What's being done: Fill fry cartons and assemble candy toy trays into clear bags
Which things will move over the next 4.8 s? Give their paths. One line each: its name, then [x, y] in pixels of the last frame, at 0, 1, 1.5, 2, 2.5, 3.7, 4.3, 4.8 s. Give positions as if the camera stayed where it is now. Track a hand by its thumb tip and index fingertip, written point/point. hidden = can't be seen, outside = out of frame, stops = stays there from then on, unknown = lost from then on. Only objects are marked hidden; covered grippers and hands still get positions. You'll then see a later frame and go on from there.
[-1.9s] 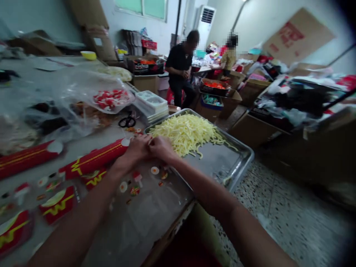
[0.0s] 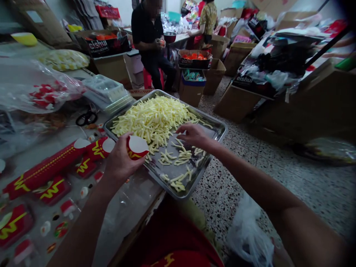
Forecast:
red fry carton: [136, 148] [132, 153] [151, 157] [166, 149] [168, 143] [177, 123] [174, 143] [172, 149]
left hand: [145, 155]/[133, 135] [137, 163]/[128, 139] [150, 165]/[149, 143] [170, 156]/[164, 136] [173, 150]/[165, 129] [184, 131]/[174, 109] [180, 153]/[172, 131] [176, 158]/[168, 137]
right hand: [176, 141]/[174, 137] [165, 162]/[160, 161] [169, 158]/[169, 159] [166, 147]/[165, 151] [168, 138]/[165, 137] unknown

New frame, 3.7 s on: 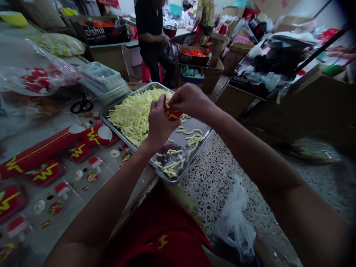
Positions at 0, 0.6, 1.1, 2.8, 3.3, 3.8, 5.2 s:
red fry carton: [172, 111] [168, 132] [166, 138] hidden hidden hidden hidden
red fry carton: [100, 135] [100, 135] [100, 135] [92, 138] [104, 131] [116, 124] [164, 144]
left hand: [177, 120]/[169, 97] [174, 141]/[166, 121] [170, 146]/[163, 126] outside [94, 132]/[95, 118] [120, 137]/[113, 116] [168, 148]/[163, 132]

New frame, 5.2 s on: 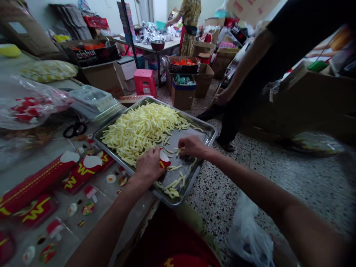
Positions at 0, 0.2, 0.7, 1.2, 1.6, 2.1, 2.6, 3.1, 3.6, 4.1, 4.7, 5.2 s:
red fry carton: [164, 160] [161, 160] [150, 152] [138, 161] [154, 165] [155, 153] [141, 150] [132, 164] [143, 170] [147, 173] [161, 168] [141, 176]
bunch of yellow candy fries: hidden hidden hidden hidden hidden hidden hidden [185, 171] [178, 166] [177, 171] [165, 158] [131, 195]
left hand: [167, 165]/[161, 149] [162, 162]/[161, 149] [161, 160]/[150, 140] [151, 165]/[138, 145] [159, 170]/[152, 150] [159, 150]/[154, 136] [154, 155]/[141, 136] [147, 166]/[132, 147] [156, 175]/[145, 153] [157, 179]/[149, 156] [164, 175]/[160, 154] [152, 170]/[141, 154]
right hand: [181, 152]/[178, 149] [164, 156]/[162, 156] [190, 143]/[189, 139] [184, 147]/[184, 145] [168, 156]/[168, 155] [158, 150]/[157, 155] [182, 171]/[173, 172] [183, 175]/[184, 180] [177, 170]/[173, 171] [180, 175]/[170, 169] [167, 162]/[168, 162] [144, 171]/[142, 173]

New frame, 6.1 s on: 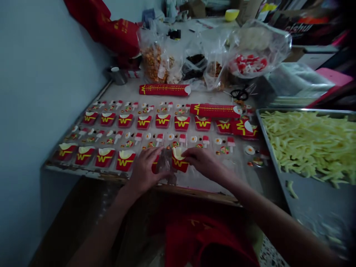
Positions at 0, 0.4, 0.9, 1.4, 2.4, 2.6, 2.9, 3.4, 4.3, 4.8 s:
red fry carton: [180, 160] [174, 165] [179, 162] stops
red fry carton: [244, 128] [244, 128] [242, 126] [261, 148] [289, 157] [299, 162] [283, 155] [289, 165] [329, 181] [321, 185]
left hand: [174, 172]/[167, 145] [176, 174]/[176, 157] [206, 148]/[212, 137] [271, 150]/[281, 132] [317, 177]/[323, 146] [324, 181]/[340, 150] [311, 173]/[317, 141] [304, 182]/[317, 153] outside [332, 199]/outside
right hand: [189, 158]/[184, 158] [182, 160]/[178, 162] [247, 124]/[247, 127] [302, 157]/[294, 157] outside outside [348, 202]/[334, 200] [318, 187]/[314, 185] unknown

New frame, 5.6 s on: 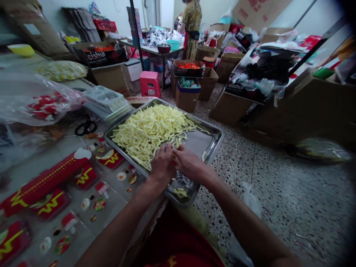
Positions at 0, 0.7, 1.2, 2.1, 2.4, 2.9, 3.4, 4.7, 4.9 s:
red fry carton: [174, 154] [171, 161] [171, 161] [123, 199] [84, 260] outside [89, 266] stops
red fry carton: hidden hidden hidden hidden hidden hidden [73, 162] [120, 156] [133, 159]
left hand: [172, 158]/[172, 147] [176, 169]/[170, 147] [175, 168]/[169, 147] [140, 204]/[103, 189] outside outside/[65, 261] [79, 170]/[63, 154] [135, 162]/[115, 139] [143, 163]/[128, 140]
right hand: [174, 158]/[173, 161] [187, 144]/[177, 141] [180, 151]/[181, 152] [119, 220]/[116, 215] [79, 263]/outside [85, 261]/outside [73, 158]/[84, 157] [179, 149]/[172, 147] [186, 151]/[179, 151]

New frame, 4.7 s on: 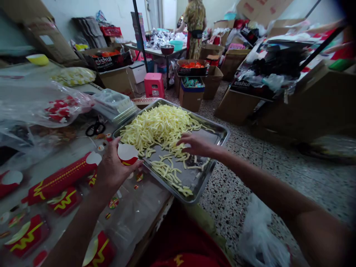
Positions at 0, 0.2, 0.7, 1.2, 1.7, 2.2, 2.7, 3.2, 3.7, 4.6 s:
red fry carton: [127, 154] [139, 157] [136, 158] [129, 159] [127, 162] [150, 162] [164, 143] [143, 144] [143, 158] [170, 162]
left hand: [141, 160]/[122, 138] [149, 161]/[134, 139] [148, 163]/[135, 141] [142, 164]/[127, 141] [142, 166]/[125, 144] [157, 169]/[146, 146] [167, 147]/[163, 131] [154, 151]/[140, 133] [153, 164]/[141, 143] [175, 173]/[168, 151]
right hand: [184, 148]/[177, 145] [191, 150]/[184, 150] [188, 148]/[188, 146] [169, 157]/[170, 156] [179, 158]/[178, 158] [177, 159]/[176, 160] [163, 141]/[159, 141] [174, 169]/[177, 167] [180, 176]/[181, 176] [173, 154]/[172, 154]

